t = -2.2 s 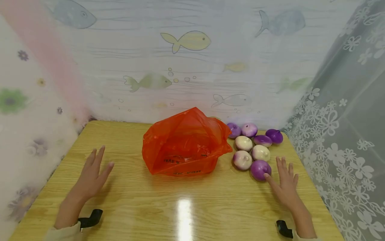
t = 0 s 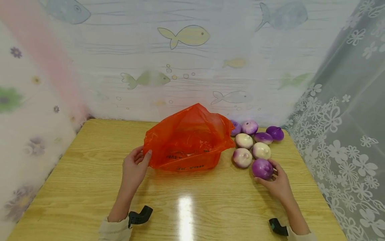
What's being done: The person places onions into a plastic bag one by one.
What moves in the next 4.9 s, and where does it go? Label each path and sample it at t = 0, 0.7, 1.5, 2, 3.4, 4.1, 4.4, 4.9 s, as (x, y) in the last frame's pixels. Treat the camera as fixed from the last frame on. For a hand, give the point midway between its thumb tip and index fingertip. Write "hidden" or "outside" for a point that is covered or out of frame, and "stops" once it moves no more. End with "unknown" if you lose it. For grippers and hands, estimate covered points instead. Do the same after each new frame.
purple onion with pale pink base: (262, 169) (260, 169) (250, 166) (240, 159) (207, 130) (195, 120) (191, 119) (186, 124)
right hand: (260, 168) (258, 168) (248, 166) (239, 159) (206, 132) (194, 122) (190, 120) (184, 125)

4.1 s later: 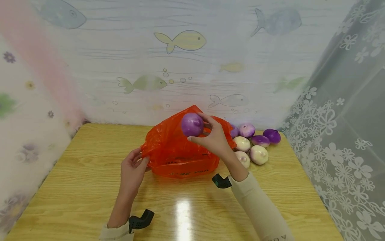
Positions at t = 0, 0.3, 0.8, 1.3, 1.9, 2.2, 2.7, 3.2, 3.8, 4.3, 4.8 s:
purple onion with pale pink base: (192, 125) (188, 124) (183, 129) (178, 131) (174, 135) (173, 138) (189, 142) stops
right hand: (191, 126) (187, 124) (182, 128) (176, 132) (170, 135) (169, 137) (171, 135) (181, 129) (219, 127) (243, 146) (243, 155)

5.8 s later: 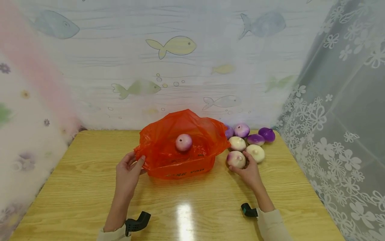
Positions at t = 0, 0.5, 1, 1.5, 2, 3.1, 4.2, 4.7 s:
white and dark purple onion: (236, 160) (236, 160) (239, 156) (236, 150) (222, 140) (182, 142) (170, 148) (167, 149)
right hand: (236, 158) (236, 159) (239, 156) (235, 150) (221, 141) (182, 142) (167, 147) (164, 149)

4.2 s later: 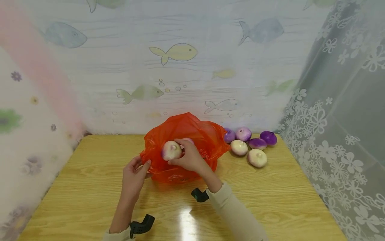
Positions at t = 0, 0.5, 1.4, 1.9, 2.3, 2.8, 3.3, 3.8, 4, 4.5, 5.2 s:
white and dark purple onion: (172, 151) (169, 152) (165, 155) (170, 150) stops
right hand: (169, 151) (167, 152) (163, 153) (165, 155) (172, 149) (203, 134) (228, 137) (244, 147) (249, 152) (254, 157) (254, 156)

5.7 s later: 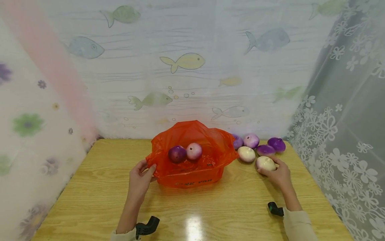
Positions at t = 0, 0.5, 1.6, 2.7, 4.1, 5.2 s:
white onion with purple tinge: (265, 165) (266, 165) (261, 166) (249, 163) (212, 153) (191, 154)
right hand: (262, 163) (262, 163) (259, 165) (249, 162) (211, 153) (190, 154)

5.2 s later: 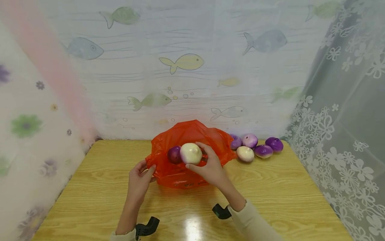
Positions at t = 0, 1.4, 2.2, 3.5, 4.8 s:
white onion with purple tinge: (191, 154) (176, 152) (165, 160) stops
right hand: (189, 154) (173, 151) (168, 154) (218, 141) (246, 151)

